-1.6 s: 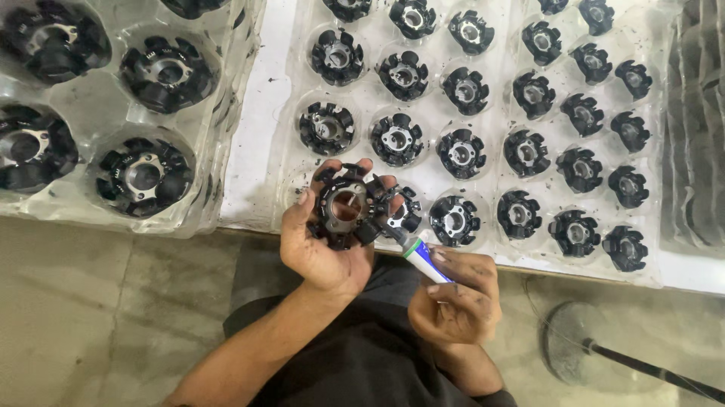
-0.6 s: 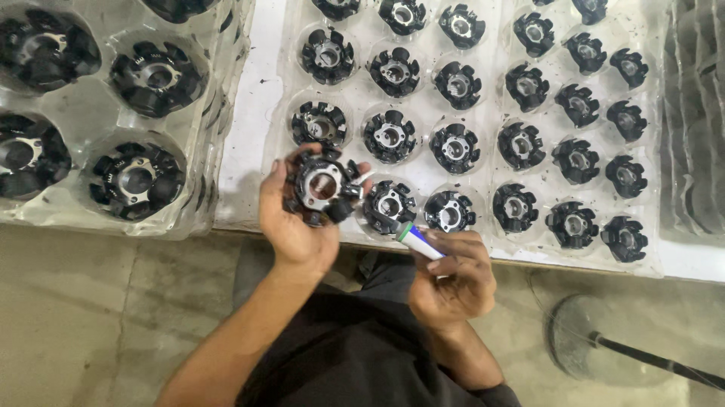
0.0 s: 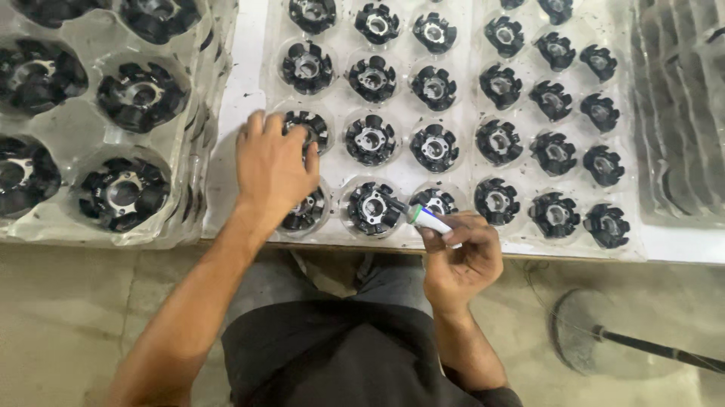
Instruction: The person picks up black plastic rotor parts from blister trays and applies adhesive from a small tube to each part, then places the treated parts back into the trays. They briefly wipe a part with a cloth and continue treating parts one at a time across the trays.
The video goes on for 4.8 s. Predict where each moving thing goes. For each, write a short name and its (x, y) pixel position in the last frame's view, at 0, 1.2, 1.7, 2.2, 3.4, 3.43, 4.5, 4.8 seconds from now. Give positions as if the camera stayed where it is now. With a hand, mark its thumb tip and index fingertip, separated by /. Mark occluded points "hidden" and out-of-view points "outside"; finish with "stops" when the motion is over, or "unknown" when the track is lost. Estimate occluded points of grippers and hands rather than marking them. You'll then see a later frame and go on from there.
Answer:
small white and blue adhesive tube: (428, 220) (439, 261) (432, 282) (425, 294) (424, 289) (425, 289) (451, 286) (468, 300)
black rotor with metal hub: (302, 132) (391, 235) (396, 254) (393, 264) (374, 250) (374, 250) (337, 191) (332, 193)
left hand: (313, 151)/(302, 143) (376, 237)/(401, 212) (390, 262)/(409, 239) (388, 276)/(405, 252) (348, 247)/(375, 236) (348, 247)/(375, 236) (344, 181)/(342, 182) (344, 191)/(352, 178)
right hand: (426, 229)/(454, 239) (440, 270)/(460, 274) (437, 290)/(446, 299) (430, 299)/(437, 312) (432, 289)/(437, 308) (432, 289)/(437, 307) (448, 289)/(466, 303) (465, 303)/(485, 319)

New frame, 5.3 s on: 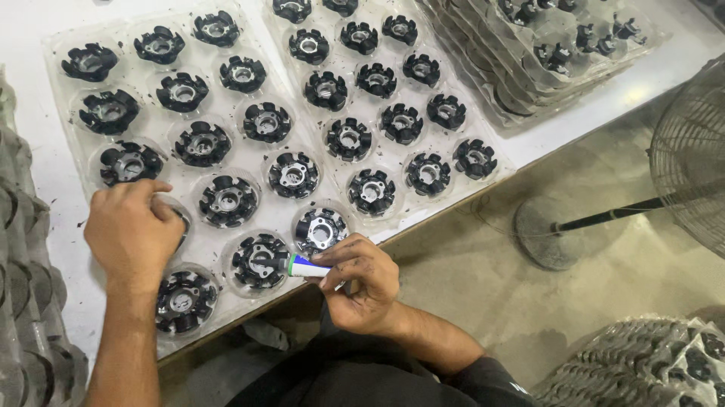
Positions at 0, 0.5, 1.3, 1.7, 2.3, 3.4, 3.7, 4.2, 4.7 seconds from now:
small white and blue adhesive tube: (306, 267) (330, 293) (307, 287) (309, 321) (297, 310) (290, 306) (292, 301) (343, 272) (343, 248)
black rotor with metal hub: (170, 224) (182, 253) stops
black rotor with metal hub: (228, 201) (253, 226) (241, 285) (257, 302) (255, 286) (247, 284) (246, 282) (248, 214) (240, 213)
black rotor with metal hub: (261, 261) (261, 261) (261, 261) (261, 261) (261, 261) (261, 261) (261, 261) (261, 261) (282, 269)
left hand: (153, 203)/(164, 192) (286, 234)/(259, 231) (208, 316)/(215, 274) (225, 336)/(240, 301) (211, 310)/(232, 279) (185, 301)/(215, 276) (186, 295)/(218, 270) (227, 195)/(235, 197) (272, 289)/(267, 281)
right hand: (322, 274)/(331, 280) (337, 297)/(353, 303) (308, 292)/(325, 290) (321, 326)/(325, 331) (309, 313)/(313, 320) (299, 303)/(305, 318) (305, 305)/(308, 312) (337, 274)/(363, 283) (341, 257)/(363, 254)

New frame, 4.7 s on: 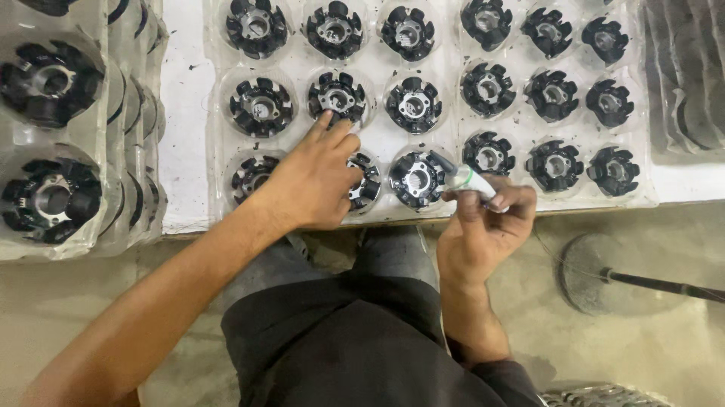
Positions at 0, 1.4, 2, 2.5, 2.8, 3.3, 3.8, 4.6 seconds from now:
small white and blue adhesive tube: (473, 184) (373, 239) (374, 242) (371, 238) (379, 234) (381, 220) (394, 203) (461, 202)
black rotor with metal hub: (356, 181) (242, 192) (262, 190) (257, 188) (281, 180) (294, 173) (298, 154) (346, 181)
left hand: (342, 199)/(339, 186) (256, 210)/(287, 163) (260, 193)/(299, 158) (221, 186)/(267, 147) (216, 163)/(266, 130) (228, 151)/(280, 128) (246, 128)/(284, 112) (351, 159)/(371, 152)
right hand: (466, 194)/(498, 204) (380, 253)/(388, 265) (387, 246)/(390, 268) (387, 247)/(390, 264) (385, 235)/(399, 264) (390, 226)/(399, 248) (408, 222)/(414, 227) (451, 204)/(485, 227)

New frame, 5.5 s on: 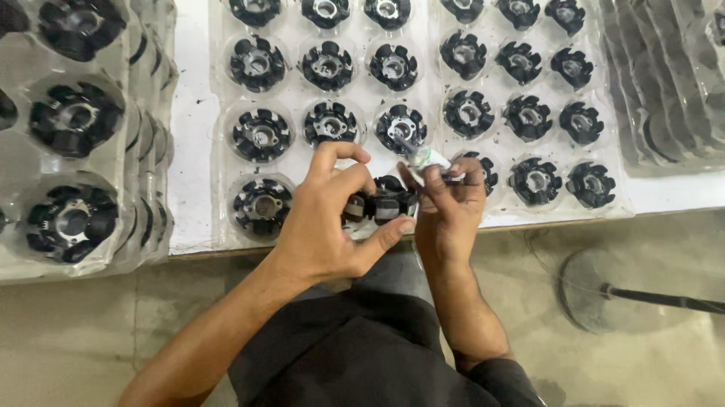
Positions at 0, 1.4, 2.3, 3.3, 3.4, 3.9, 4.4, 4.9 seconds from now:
small white and blue adhesive tube: (431, 162) (334, 180) (334, 179) (346, 185) (347, 185) (502, 178) (538, 177) (448, 169)
black rotor with metal hub: (379, 203) (288, 130) (275, 131) (292, 153) (292, 153) (403, 175) (403, 184) (403, 184)
black rotor with metal hub: (400, 128) (400, 128) (400, 128) (400, 128) (400, 128) (400, 128) (409, 117) (318, 154)
left hand: (399, 226)/(368, 191) (218, 104)/(252, 90) (192, 104)/(224, 83) (218, 119)/(266, 112) (219, 119)/(266, 112) (403, 141)/(414, 137) (439, 141)/(414, 112) (307, 180)/(311, 119)
right hand: (435, 173)/(455, 175) (355, 193)/(353, 200) (355, 196)/(349, 203) (362, 194)/(366, 204) (364, 192)/(366, 202) (496, 171)/(521, 204) (533, 180)/(561, 202) (441, 186)/(473, 182)

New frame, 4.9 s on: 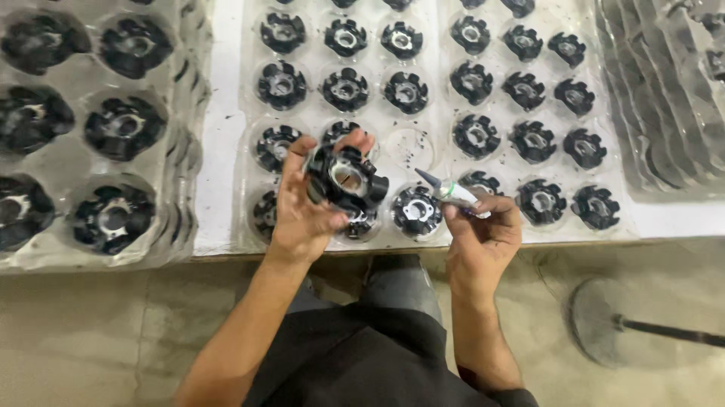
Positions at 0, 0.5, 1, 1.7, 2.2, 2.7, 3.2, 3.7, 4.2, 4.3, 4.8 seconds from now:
small white and blue adhesive tube: (458, 196) (385, 233) (380, 244) (385, 247) (384, 242) (389, 237) (386, 232) (503, 218) (508, 218) (503, 216) (468, 213)
black rotor with metal hub: (346, 179) (313, 191) (324, 198) (329, 193) (322, 200) (327, 204) (328, 200) (411, 126) (409, 143) stops
black rotor with metal hub: (281, 85) (281, 85) (281, 85) (281, 85) (281, 85) (281, 85) (281, 85) (281, 85) (281, 85) (285, 86) (310, 91)
left hand: (346, 202)/(350, 153) (281, 195)/(311, 163) (306, 207)/(326, 173) (303, 206)/(327, 173) (263, 193)/(300, 160) (276, 188)/(312, 168) (279, 178)/(315, 163) (402, 94)/(411, 101) (353, 63)/(339, 62) (320, 75)/(293, 72) (334, 90)/(313, 89)
right hand: (452, 210)/(479, 208) (397, 241)/(403, 254) (387, 259)/(394, 270) (395, 255)/(399, 270) (396, 251)/(399, 261) (400, 238)/(406, 260) (399, 239)/(404, 251) (493, 214)/(518, 243) (502, 220)/(530, 243) (495, 218)/(525, 240) (460, 222)/(488, 231)

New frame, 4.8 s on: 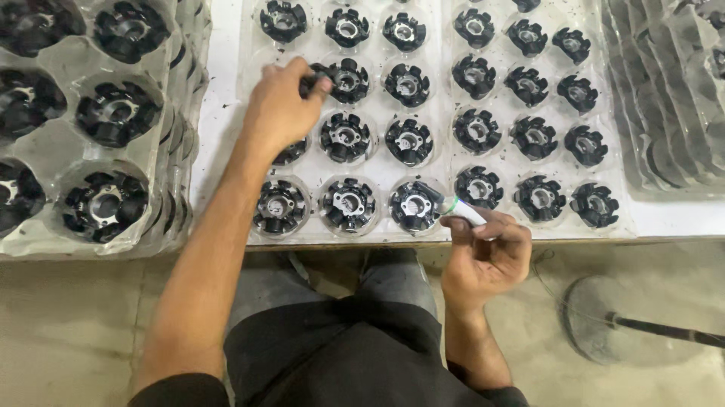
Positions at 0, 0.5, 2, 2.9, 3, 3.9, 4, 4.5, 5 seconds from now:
small white and blue adhesive tube: (463, 211) (404, 216) (375, 259) (367, 238) (369, 237) (409, 219) (411, 219) (433, 203) (452, 183)
black rotor with metal hub: (308, 84) (297, 151) (287, 197) (285, 192) (286, 190) (270, 94) (273, 67) (270, 29) (270, 29)
black rotor with metal hub: (283, 20) (283, 20) (283, 20) (283, 20) (283, 20) (283, 20) (283, 20) (287, 11) (315, 8)
left hand: (332, 83)/(311, 81) (255, 147)/(292, 121) (281, 195)/(322, 176) (267, 182)/(303, 164) (267, 182)/(303, 164) (241, 85)/(274, 75) (244, 38)/(270, 46) (289, 17)/outside (328, 3)/(306, 11)
right hand: (455, 220)/(483, 230) (398, 226)/(416, 235) (382, 266)/(384, 283) (381, 241)/(382, 260) (381, 238)/(382, 260) (418, 236)/(423, 238) (418, 230)/(426, 236) (441, 214)/(447, 215) (452, 193)/(471, 195)

